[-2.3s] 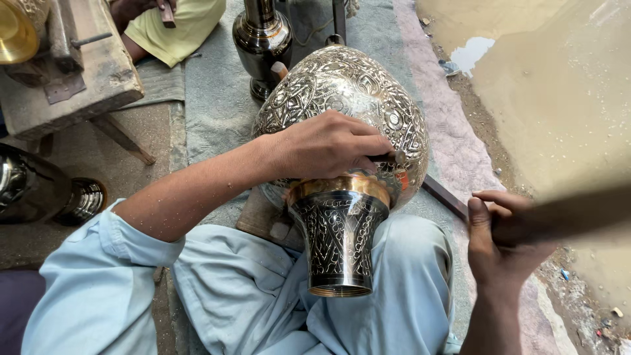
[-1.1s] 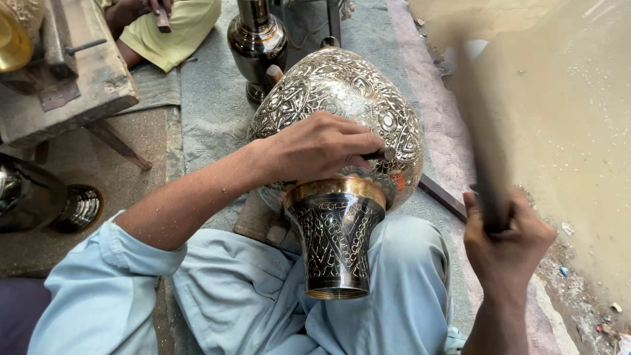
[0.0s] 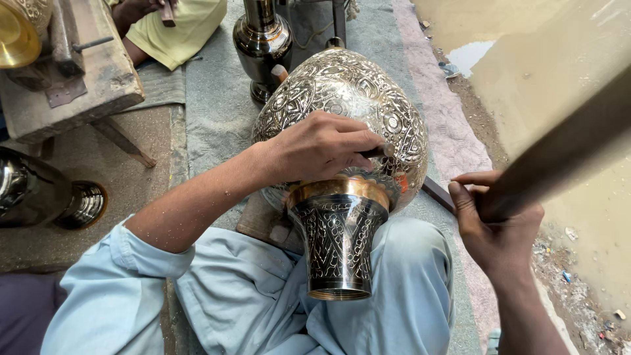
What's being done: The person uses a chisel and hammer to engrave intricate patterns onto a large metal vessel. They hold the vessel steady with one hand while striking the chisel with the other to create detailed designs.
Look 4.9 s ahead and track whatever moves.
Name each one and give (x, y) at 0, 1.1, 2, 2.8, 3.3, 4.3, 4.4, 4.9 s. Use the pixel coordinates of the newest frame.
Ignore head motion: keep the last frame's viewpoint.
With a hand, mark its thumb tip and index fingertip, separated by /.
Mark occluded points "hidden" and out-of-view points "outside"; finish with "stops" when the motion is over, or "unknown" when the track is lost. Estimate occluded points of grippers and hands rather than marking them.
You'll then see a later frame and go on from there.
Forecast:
flat wooden mallet stick: (557, 153) (489, 104) (625, 208) (448, 128) (429, 160) (410, 174) (411, 173) (449, 175)
small metal chisel: (382, 151) hidden (332, 163) (364, 157) hidden hidden hidden hidden
large engraved metal vase: (339, 166) (337, 173) (353, 170) (351, 169) stops
left hand: (368, 167)/(379, 148) (344, 303)/(355, 284) (360, 149)/(350, 143) (380, 164)/(372, 157) (357, 164)/(357, 150) (365, 173)/(357, 159) (364, 174)/(360, 163) (355, 169)/(352, 164)
right hand: (463, 190)/(465, 177) (417, 211)/(434, 186) (532, 200)/(524, 194) (503, 153)/(517, 149) (497, 165)/(489, 148) (484, 189)/(490, 175) (481, 192)/(480, 166) (483, 184)/(483, 162)

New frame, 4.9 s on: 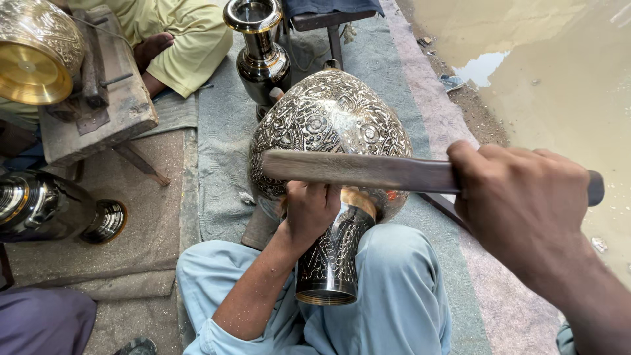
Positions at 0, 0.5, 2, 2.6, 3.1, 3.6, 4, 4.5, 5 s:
flat wooden mallet stick: (409, 175) (393, 180) (366, 165) (369, 150) (406, 162) (365, 181) (369, 161) (374, 166) (382, 159)
right hand: (440, 181)/(437, 161) (442, 180)/(447, 164) (450, 168)/(436, 152) (465, 168)/(461, 157) (460, 174)/(454, 155) (436, 181)/(432, 155) (440, 170)/(438, 153) (451, 182)/(442, 155) (443, 176)/(439, 155)

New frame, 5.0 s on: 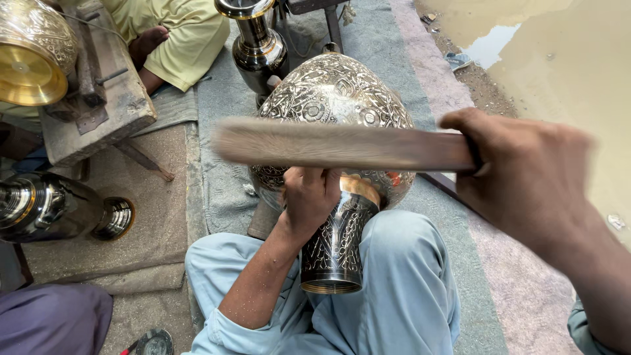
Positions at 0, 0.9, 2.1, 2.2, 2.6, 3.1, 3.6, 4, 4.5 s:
flat wooden mallet stick: (375, 148) (413, 169) (526, 121) (449, 114) (400, 198) (380, 166) (394, 167) (383, 160) (384, 160)
small metal chisel: hidden hidden (306, 155) (321, 161) (346, 154) hidden hidden hidden hidden
left hand: (335, 159)/(330, 158) (347, 170)/(338, 158) (329, 156)/(318, 147) (341, 159)/(332, 153) (354, 167)/(349, 155) (336, 166)/(332, 162) (345, 169)/(341, 155) (338, 171)/(342, 162) (351, 164)/(348, 156)
right hand: (439, 163)/(434, 141) (431, 170)/(451, 144) (403, 214)/(407, 207) (411, 212)/(418, 202) (484, 200)/(484, 186) (470, 177)/(464, 163) (478, 181)/(472, 164) (477, 188)/(469, 171) (475, 183)/(470, 175)

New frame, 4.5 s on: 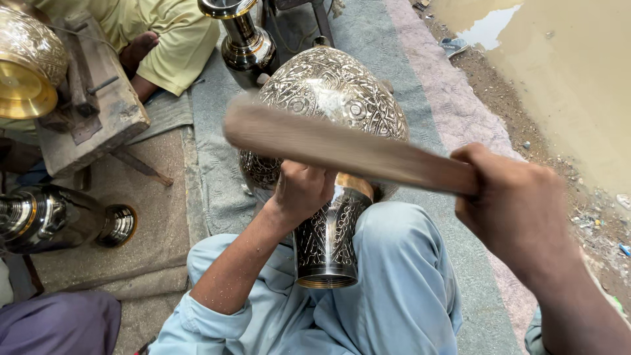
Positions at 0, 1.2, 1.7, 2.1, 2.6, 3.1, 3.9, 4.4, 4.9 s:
flat wooden mallet stick: (370, 154) (377, 164) (379, 167) (543, 174) (454, 167) (444, 154) (377, 158) (385, 162) (388, 168)
left hand: (338, 160)/(334, 152) (335, 167)/(337, 152) (336, 165)/(333, 154) (345, 164)/(335, 155) (345, 164)/(336, 155) (347, 167)/(337, 157) (335, 164)/(334, 156) (336, 162)/(334, 155) (314, 149)/(314, 148)
right hand: (463, 172)/(457, 164) (466, 172)/(460, 158) (460, 173)/(451, 155) (469, 194)/(463, 159) (471, 171)/(458, 155) (462, 175)/(454, 157) (465, 183)/(458, 166) (468, 194)/(457, 165) (479, 183)/(469, 161)

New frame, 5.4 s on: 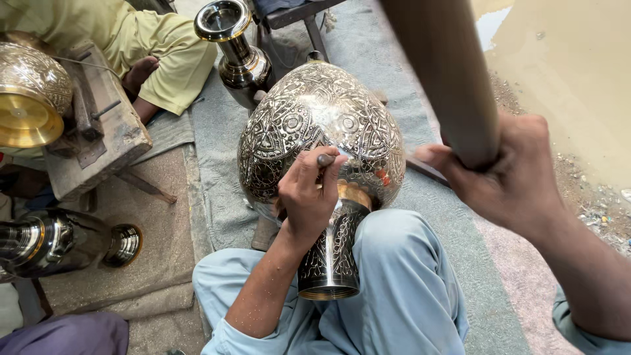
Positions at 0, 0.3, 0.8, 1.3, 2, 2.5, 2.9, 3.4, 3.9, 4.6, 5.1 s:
flat wooden mallet stick: (449, 74) (281, 138) (394, 149) (308, 169) (323, 155) (332, 141) (342, 149) (325, 177) (322, 158) (311, 157) (317, 169)
left hand: (343, 155)/(330, 150) (328, 154)/(315, 148) (327, 158)/(317, 148) (341, 165)/(329, 155) (326, 163)/(324, 154) (332, 162)/(319, 155) (327, 164)/(319, 157) (331, 168)/(319, 156) (331, 170)/(330, 168) (330, 169)/(328, 160) (331, 175)/(328, 168)
right hand: (434, 152)/(457, 143) (405, 140)/(410, 126) (421, 160)/(436, 138) (420, 152)/(425, 135) (426, 146)/(443, 131) (428, 154)/(420, 129) (436, 164)/(436, 128) (429, 164)/(438, 134) (436, 146)/(444, 133) (436, 159)/(433, 136) (439, 159)/(442, 141)

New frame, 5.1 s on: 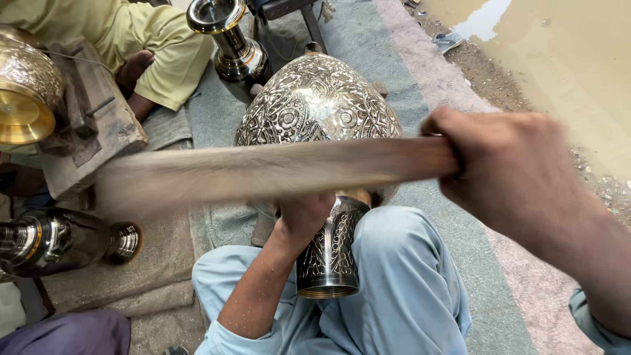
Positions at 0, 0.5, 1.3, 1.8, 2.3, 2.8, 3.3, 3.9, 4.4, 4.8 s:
flat wooden mallet stick: (315, 169) (397, 160) (328, 166) (359, 161) (392, 162) (342, 199) (399, 123) (325, 116) (384, 119) (384, 121)
small metal chisel: hidden hidden hidden hidden hidden (326, 169) (314, 141) (317, 149) (319, 153) (320, 155)
left hand: (330, 175)/(326, 167) (330, 167)/(320, 156) (330, 173)/(327, 162) (328, 171)/(318, 162) (334, 170)/(323, 158) (342, 184)/(337, 168) (333, 142)/(320, 131) (334, 140)/(318, 140) (335, 140)/(322, 136) (337, 142)/(323, 137)
right hand: (440, 159)/(443, 141) (444, 166)/(449, 137) (435, 152)/(431, 134) (442, 160)/(450, 149) (457, 174)/(450, 141) (424, 171)/(428, 151) (453, 121)/(460, 133) (410, 115)/(402, 101) (450, 102)/(456, 108) (451, 107)/(459, 108)

